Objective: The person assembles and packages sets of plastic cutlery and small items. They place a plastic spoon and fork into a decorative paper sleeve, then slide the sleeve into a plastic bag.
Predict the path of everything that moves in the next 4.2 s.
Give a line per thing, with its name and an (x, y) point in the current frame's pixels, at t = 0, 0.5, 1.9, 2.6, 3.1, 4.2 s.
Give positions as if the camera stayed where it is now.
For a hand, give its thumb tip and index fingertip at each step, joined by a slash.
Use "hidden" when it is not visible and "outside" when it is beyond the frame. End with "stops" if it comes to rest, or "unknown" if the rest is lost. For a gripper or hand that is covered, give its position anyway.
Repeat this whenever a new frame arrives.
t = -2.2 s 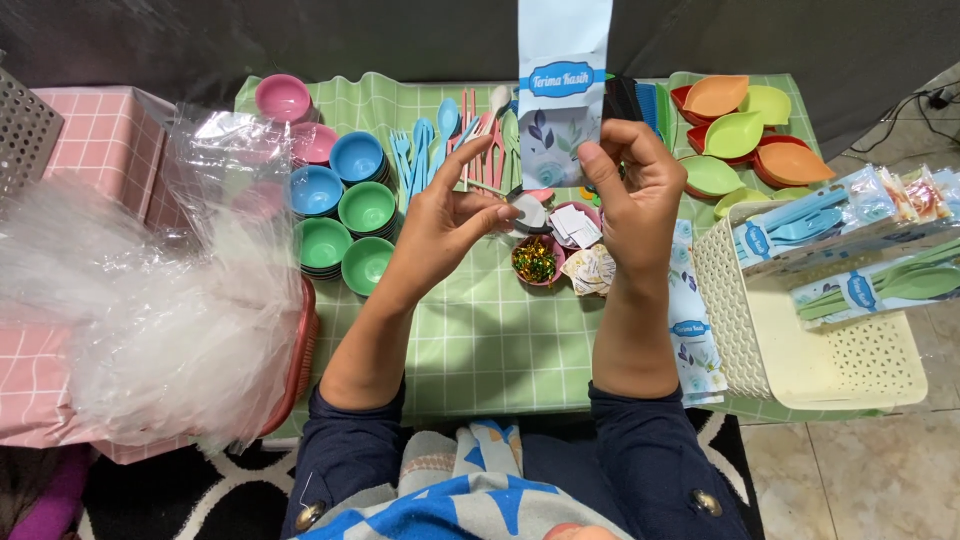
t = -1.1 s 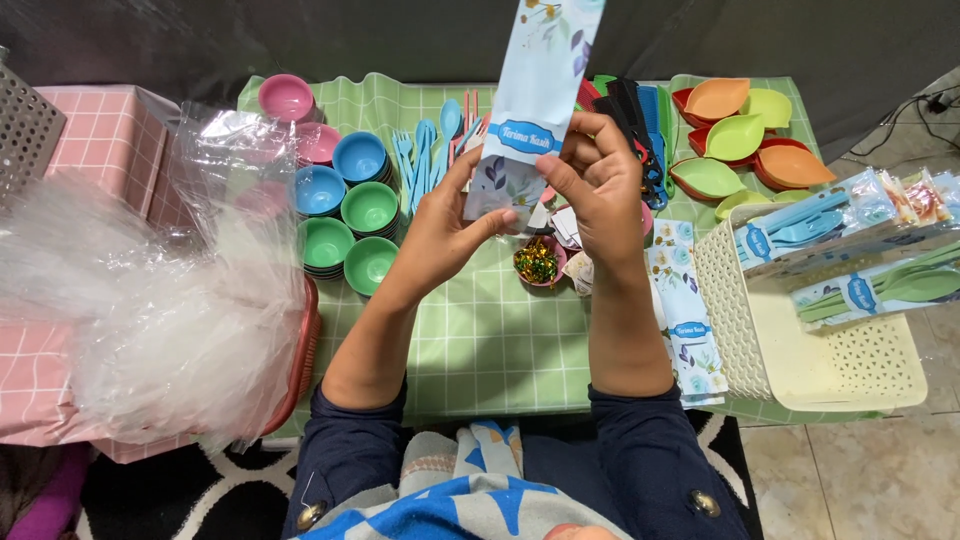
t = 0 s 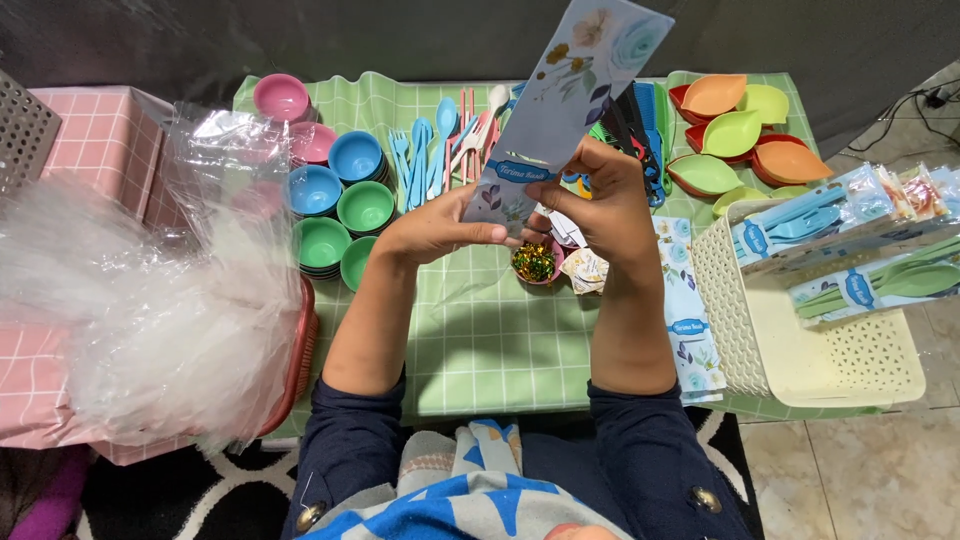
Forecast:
blue floral paper sleeve: (558, 108) (556, 133) (526, 144) (528, 169) (523, 185) (475, 239)
clear plastic bag: (492, 255) (486, 270) (482, 270) (499, 256) (509, 258) (473, 276)
left hand: (514, 245)/(533, 191) (522, 275)/(539, 202) (513, 254)/(532, 214) (515, 194)/(538, 182) (458, 211)/(542, 232) (447, 204)/(510, 229)
right hand: (524, 186)/(533, 163) (526, 191)/(523, 175) (519, 196)/(526, 180) (537, 160)/(534, 143) (529, 172)/(534, 165) (488, 179)/(473, 157)

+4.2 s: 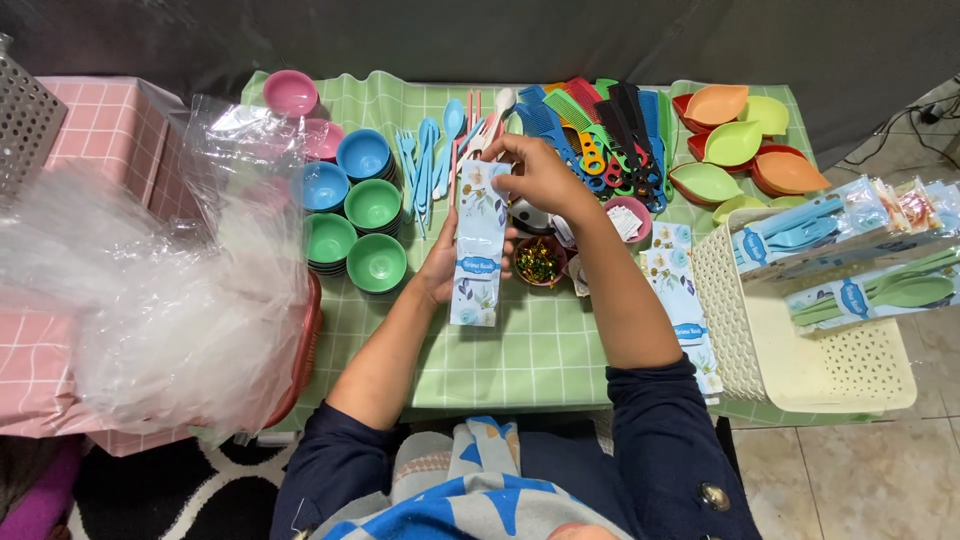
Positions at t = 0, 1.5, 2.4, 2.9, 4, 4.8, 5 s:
green plastic spoon: hidden (516, 151) (476, 171) (480, 211) (478, 237) stops
green plastic fork: hidden hidden hidden hidden (543, 149) (519, 98) (488, 132)
left hand: (453, 206)/(514, 232) (453, 205)/(504, 224) stops
right hand: (496, 183)/(481, 160) (522, 121)/(526, 120) (497, 131)/(480, 120) (489, 155)/(470, 150) (541, 123)/(545, 128) (548, 47)/(541, 36) (506, 78)/(498, 72)

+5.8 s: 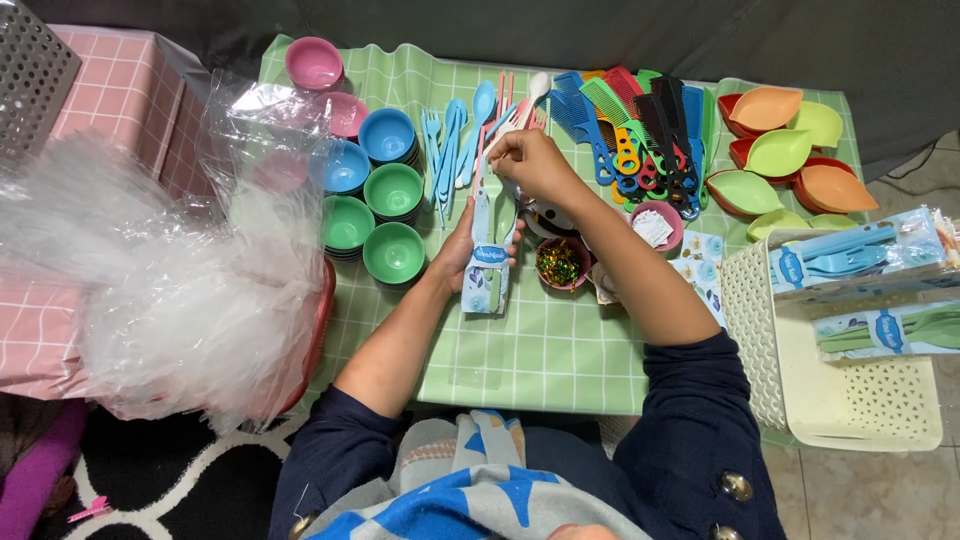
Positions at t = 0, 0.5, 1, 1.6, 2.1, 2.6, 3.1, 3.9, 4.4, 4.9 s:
blue floral paper sleeve: (489, 240) (490, 237) (492, 235) (488, 231) (475, 228) stops
green plastic spoon: (501, 240) (501, 240) (501, 238) (497, 234) (484, 231) stops
green plastic fork: (492, 218) (492, 245) (493, 244) (489, 240) (479, 235) stops
pair of green chopsticks: hidden (550, 131) (550, 131) (554, 128) (522, 98) (498, 173) (605, 153) (575, 138) (549, 156) hidden
left hand: (473, 194)/(524, 222) (473, 195)/(519, 223) (472, 194)/(524, 220) (467, 194)/(518, 215) (449, 192)/(500, 204) (442, 193)/(495, 203) stops
right hand: (494, 168)/(487, 160) (496, 196)/(488, 194) (562, 107)/(558, 120) (544, 115)/(563, 96) (529, 111)/(522, 61) (508, 176)/(511, 167) (574, 168)/(583, 167) (566, 133)/(568, 134) (560, 157)/(557, 154) (559, 154)/(562, 156)

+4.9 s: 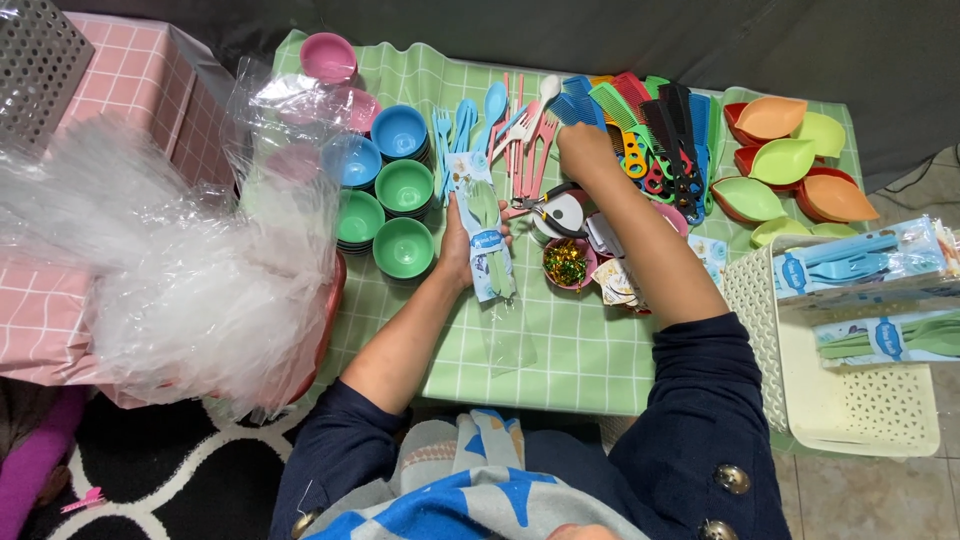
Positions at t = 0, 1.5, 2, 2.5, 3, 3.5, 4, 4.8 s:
blue floral paper sleeve: (482, 226) (481, 229) (484, 228) (482, 228) (483, 228) (485, 229) (485, 227) (524, 259)
clear plastic bag: (492, 267) (491, 270) (493, 267) (492, 268) (493, 267) (492, 268) (492, 268) (506, 297)
green plastic spoon: (490, 228) (490, 231) (493, 230) (492, 231) (493, 229) (494, 230) (494, 229) (527, 268)
green plastic fork: (486, 233) (485, 235) (489, 235) (487, 236) (488, 234) (489, 235) (490, 233) (521, 272)
pair of green chopsticks: hidden (602, 129) (601, 122) (606, 122) (608, 133) (615, 135) (615, 141) (587, 171)
left hand: (453, 192)/(507, 204) (454, 194)/(506, 206) (455, 194)/(509, 206) (455, 194)/(508, 206) (457, 193)/(509, 205) (457, 191)/(511, 206) (460, 190)/(511, 205) (514, 219)/(560, 259)
right hand: (569, 157)/(573, 159) (615, 110)/(618, 77) (609, 106)/(607, 104) (607, 114)/(624, 70) (618, 120)/(631, 82) (622, 126)/(638, 93) (624, 138)/(641, 100) (604, 141)/(638, 89)

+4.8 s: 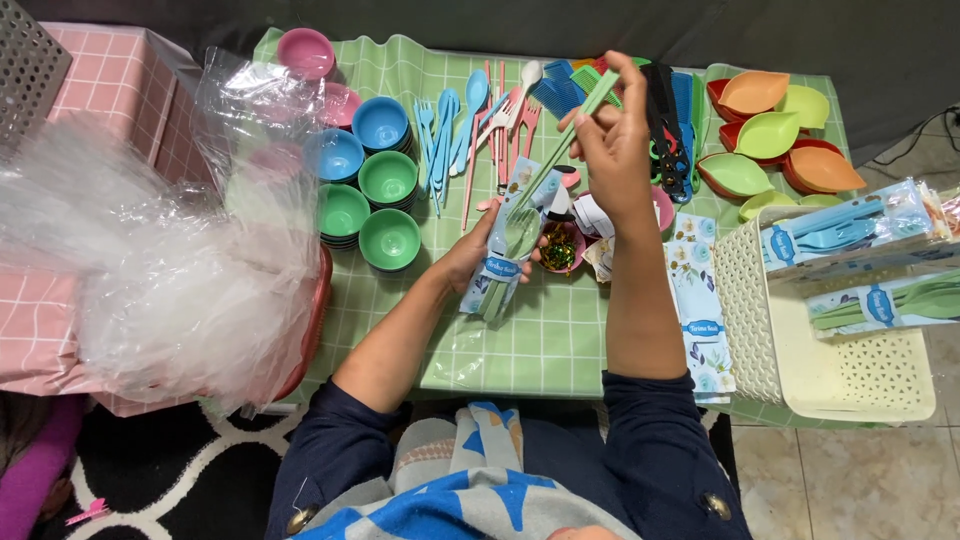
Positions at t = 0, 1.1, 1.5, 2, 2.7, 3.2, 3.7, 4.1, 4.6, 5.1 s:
blue floral paper sleeve: (510, 240) (498, 235) (502, 236) (494, 249) (494, 250) (502, 228) (510, 208) (507, 212) (514, 217) (540, 238)
clear plastic bag: (494, 279) (489, 273) (494, 272) (489, 275) (491, 265) (501, 234) (509, 214) (506, 218) (513, 223) (539, 241)
green plastic spoon: (513, 249) (501, 244) (506, 242) (500, 258) (497, 253) (507, 233) (514, 214) (512, 219) (520, 223) (544, 245)
green plastic fork: (507, 253) (497, 247) (502, 246) (495, 263) (494, 256) (502, 234) (509, 216) (509, 220) (517, 224) (541, 246)
pair of green chopsticks: (564, 144) (493, 219) (495, 221) (486, 246) (484, 244) (490, 225) (497, 205) (494, 208) (503, 214) (530, 236)
left hand: (497, 199)/(546, 238) (480, 186)/(530, 222) (523, 238)/(529, 233) (516, 235)/(519, 223) (457, 187)/(519, 199) (457, 189)/(498, 187) (519, 238)/(517, 223) (521, 237)/(516, 223) (515, 226)/(517, 212) (515, 200)/(519, 199)
right hand: (580, 113)/(610, 57) (502, 175)/(491, 143) (512, 156)/(498, 145) (501, 176)/(487, 172) (508, 193)/(504, 193) (507, 182)/(509, 187) (549, 234)/(533, 225) (551, 322)/(529, 324) (551, 180)/(549, 178) (573, 190)/(568, 190)

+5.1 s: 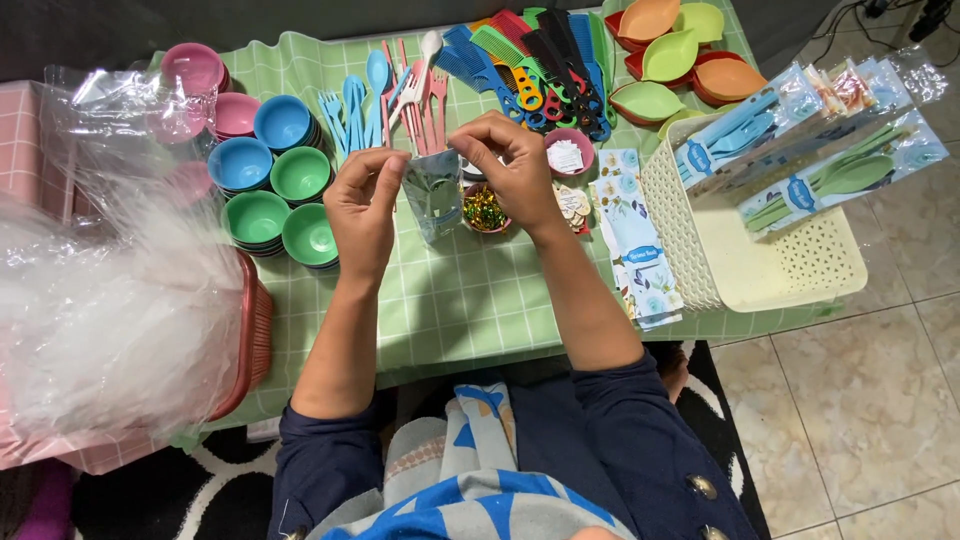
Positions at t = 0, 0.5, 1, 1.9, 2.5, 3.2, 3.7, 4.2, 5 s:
blue floral paper sleeve: (435, 192) (443, 190) (436, 184) (420, 170) (416, 168) (430, 136) (429, 138) (440, 151) (421, 205)
clear plastic bag: (435, 195) (442, 193) (436, 187) (420, 173) (416, 170) (430, 138) (429, 141) (439, 154) (421, 205)
green plastic spoon: (441, 198) (448, 198) (442, 191) (427, 176) (423, 169) (435, 142) (437, 151) (448, 161) (427, 209)
green plastic fork: (438, 199) (445, 199) (439, 193) (424, 178) (420, 172) (433, 145) (434, 152) (444, 162) (424, 212)
pair of green chopsticks: (425, 192) (431, 190) (424, 185) (409, 172) (406, 166) (416, 135) (417, 141) (426, 153) (412, 209)
left hand: (399, 159)/(405, 157) (406, 144)/(400, 145) (415, 156)/(417, 129) (399, 144)/(404, 139) (391, 120)/(391, 130) (439, 151)/(421, 101) (438, 162)/(424, 117) (414, 165)/(429, 146) (412, 200)/(405, 160)
right hand: (453, 136)/(449, 137) (472, 149)/(457, 147) (464, 150)/(452, 130) (445, 137)/(436, 142) (445, 127)/(439, 128) (459, 108)/(459, 102) (468, 114)/(462, 110) (479, 122)/(477, 120) (801, 68)/(802, 55)

